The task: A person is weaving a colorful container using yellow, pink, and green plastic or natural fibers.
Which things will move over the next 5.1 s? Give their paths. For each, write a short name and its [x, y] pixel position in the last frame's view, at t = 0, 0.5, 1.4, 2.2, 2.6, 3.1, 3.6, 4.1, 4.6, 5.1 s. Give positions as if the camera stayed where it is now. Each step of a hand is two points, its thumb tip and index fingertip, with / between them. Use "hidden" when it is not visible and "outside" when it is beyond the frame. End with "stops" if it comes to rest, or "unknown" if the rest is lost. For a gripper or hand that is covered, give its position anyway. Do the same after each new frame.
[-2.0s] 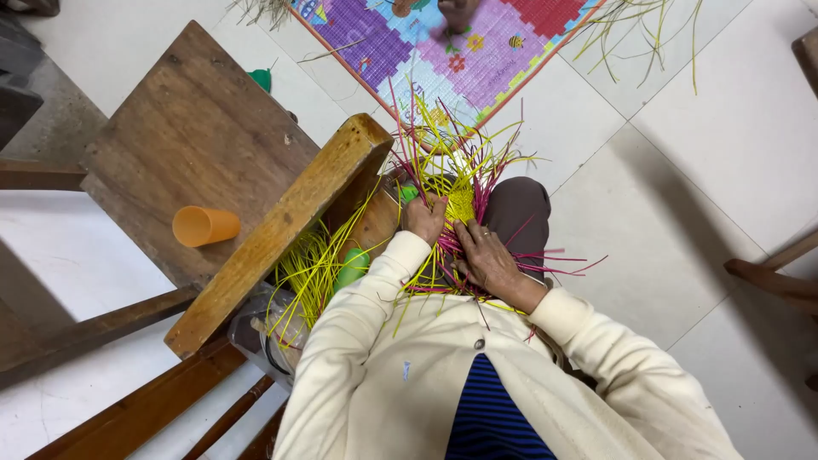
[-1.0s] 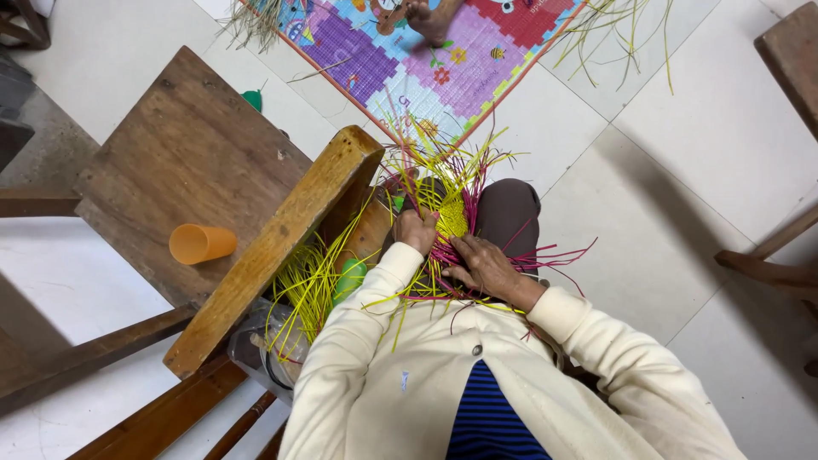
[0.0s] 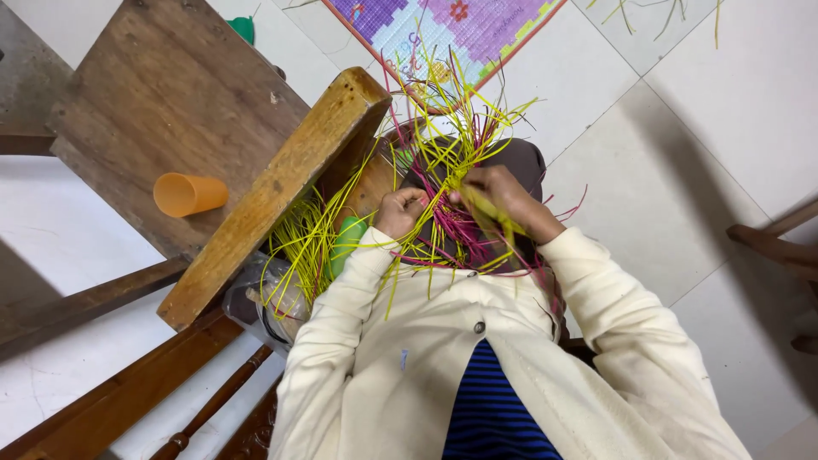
left hand: [423, 204]/[428, 199] [431, 209]/[433, 205] [449, 197]/[447, 187] [438, 201]/[436, 187] [433, 192]/[439, 196] [439, 202]/[440, 199] [429, 227]/[430, 230] [325, 232]/[325, 227] [431, 208]/[428, 207] [423, 210]/[426, 207]
right hand: [464, 195]/[463, 197] [445, 180]/[445, 178] [442, 171]/[448, 180] [466, 241]/[468, 233] [459, 208]/[461, 205] [460, 219]/[457, 213] [458, 218]/[458, 214] [455, 217]/[454, 216] [462, 213]/[458, 211] [450, 176]/[443, 176]

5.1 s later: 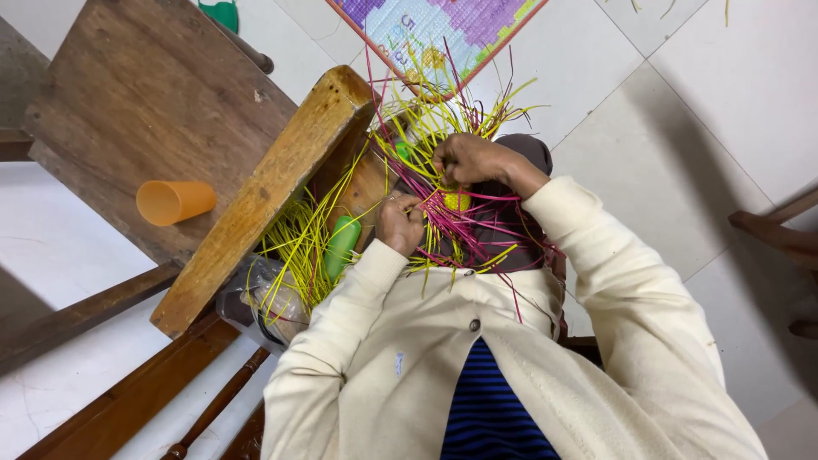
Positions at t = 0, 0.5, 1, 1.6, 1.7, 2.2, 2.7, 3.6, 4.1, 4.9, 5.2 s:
left hand: [418, 210]/[421, 207] [424, 208]/[427, 211] [424, 207]/[427, 212] [421, 203]/[425, 202] [419, 204]/[425, 202] [412, 208]/[416, 205] [424, 202]/[425, 208] [421, 205]/[425, 206] [418, 202]/[420, 194] [414, 191]/[422, 171] [416, 205]/[421, 197]
right hand: [445, 175]/[437, 175] [441, 184]/[451, 182] [437, 187]/[449, 190] [452, 228]/[461, 216] [462, 250]/[464, 248] [464, 451]/outside outside [457, 199]/[464, 199] [457, 205]/[461, 201] [458, 206]/[462, 203] [455, 216]/[456, 213]

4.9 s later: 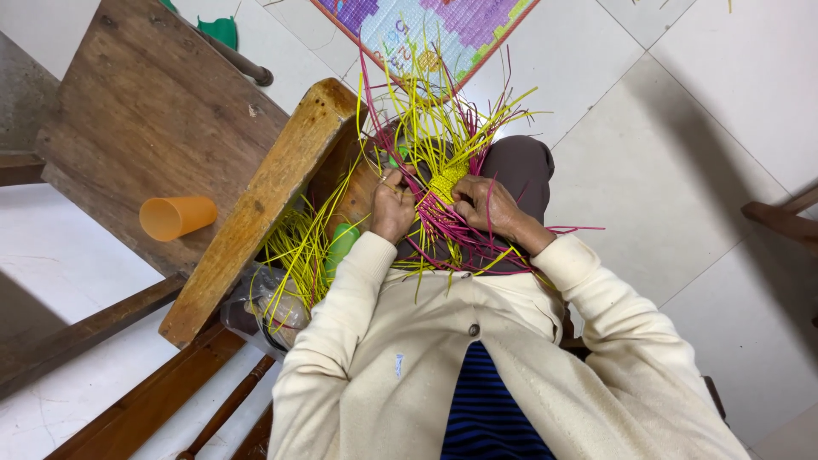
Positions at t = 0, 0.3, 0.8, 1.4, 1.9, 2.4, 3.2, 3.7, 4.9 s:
yellow and pink woven fiber piece: [444, 188] [442, 198] [434, 205] [445, 192] [449, 197] [448, 207] [457, 213] stops
left hand: [411, 193]/[418, 172] [414, 207]/[419, 199] [410, 226]/[410, 228] [370, 234]/[375, 235] [388, 213]/[386, 199] [412, 219]/[428, 207] [415, 219]/[430, 215] [418, 224]/[435, 221] [423, 227]/[432, 234]
right hand: [455, 206]/[459, 203] [453, 216]/[455, 213] [445, 224]/[448, 221] [459, 223]/[459, 226] [464, 230]/[462, 229] [454, 169]/[442, 156] [448, 195]/[452, 189] [458, 188]/[445, 178] [443, 165]/[445, 165]

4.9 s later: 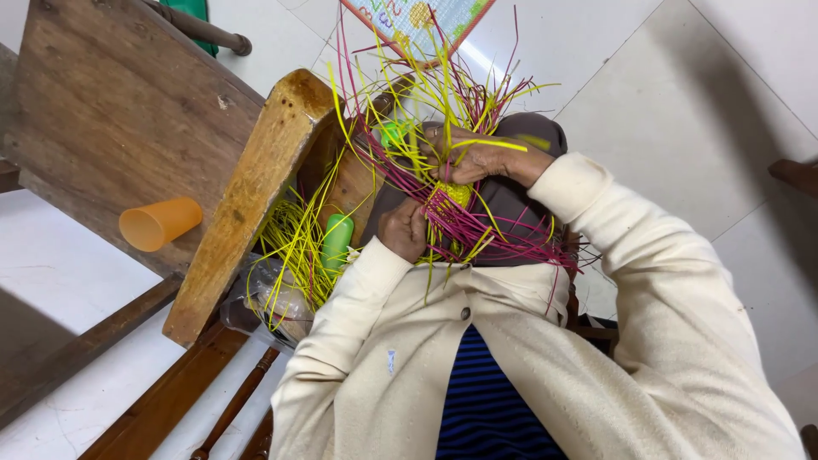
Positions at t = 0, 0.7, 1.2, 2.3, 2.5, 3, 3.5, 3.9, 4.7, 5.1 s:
yellow and pink woven fiber piece: [451, 195] [448, 186] [440, 189] [437, 192] [434, 191] [435, 190] [433, 192] [431, 192] [436, 188] [437, 188]
right hand: [434, 141]/[437, 141] [458, 172]/[461, 173] [451, 172]/[444, 170] [444, 175]/[454, 176] [437, 173]/[449, 177] [446, 171]/[453, 172] [433, 178]/[444, 175] [432, 180]/[441, 179] [440, 180]/[454, 177] [437, 186]/[454, 178]

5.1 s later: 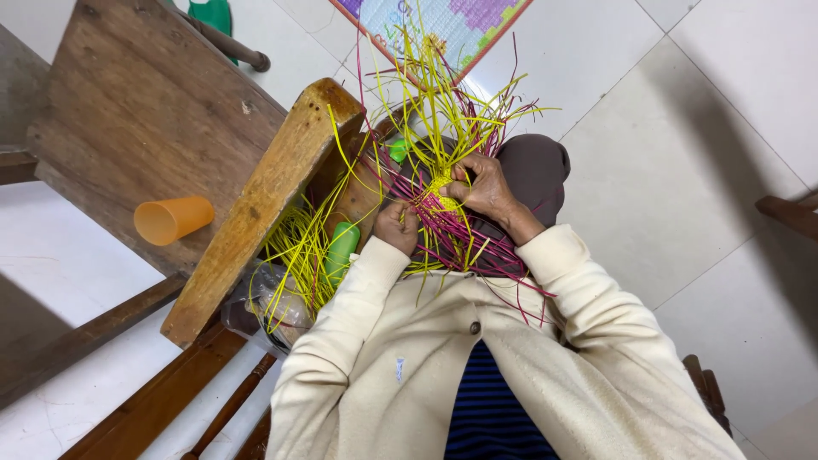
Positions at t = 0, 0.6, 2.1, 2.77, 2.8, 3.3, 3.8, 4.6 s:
yellow and pink woven fiber piece: [442, 193] [445, 192] [449, 194] [450, 195] [450, 195] [455, 194] [454, 193] [457, 176]
left hand: [411, 210]/[416, 213] [411, 216]/[406, 213] [437, 185]/[439, 181] [436, 183]/[436, 183] [436, 182]/[436, 184] [443, 183]/[436, 185] [439, 182]/[437, 185] [439, 175]/[431, 176]
right hand: [443, 191]/[460, 184] [446, 195]/[464, 184] [450, 191]/[449, 178] [458, 192]/[449, 188] [456, 190]/[450, 187] [453, 167]/[451, 157] [451, 185]/[452, 182] [451, 199]/[444, 198]

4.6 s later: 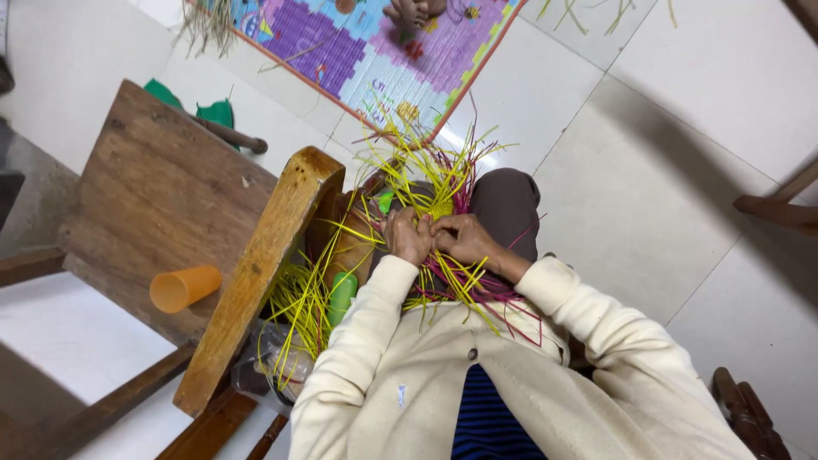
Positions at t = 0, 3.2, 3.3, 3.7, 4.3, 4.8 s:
yellow and pink woven fiber piece: [441, 215] [463, 241] [462, 244] [467, 238] [461, 238] [456, 235]
left hand: [426, 216]/[418, 219] [508, 320]/[518, 304] [508, 318]/[519, 303] [513, 319]/[522, 303] [509, 316]/[518, 302] [503, 314]/[513, 299]

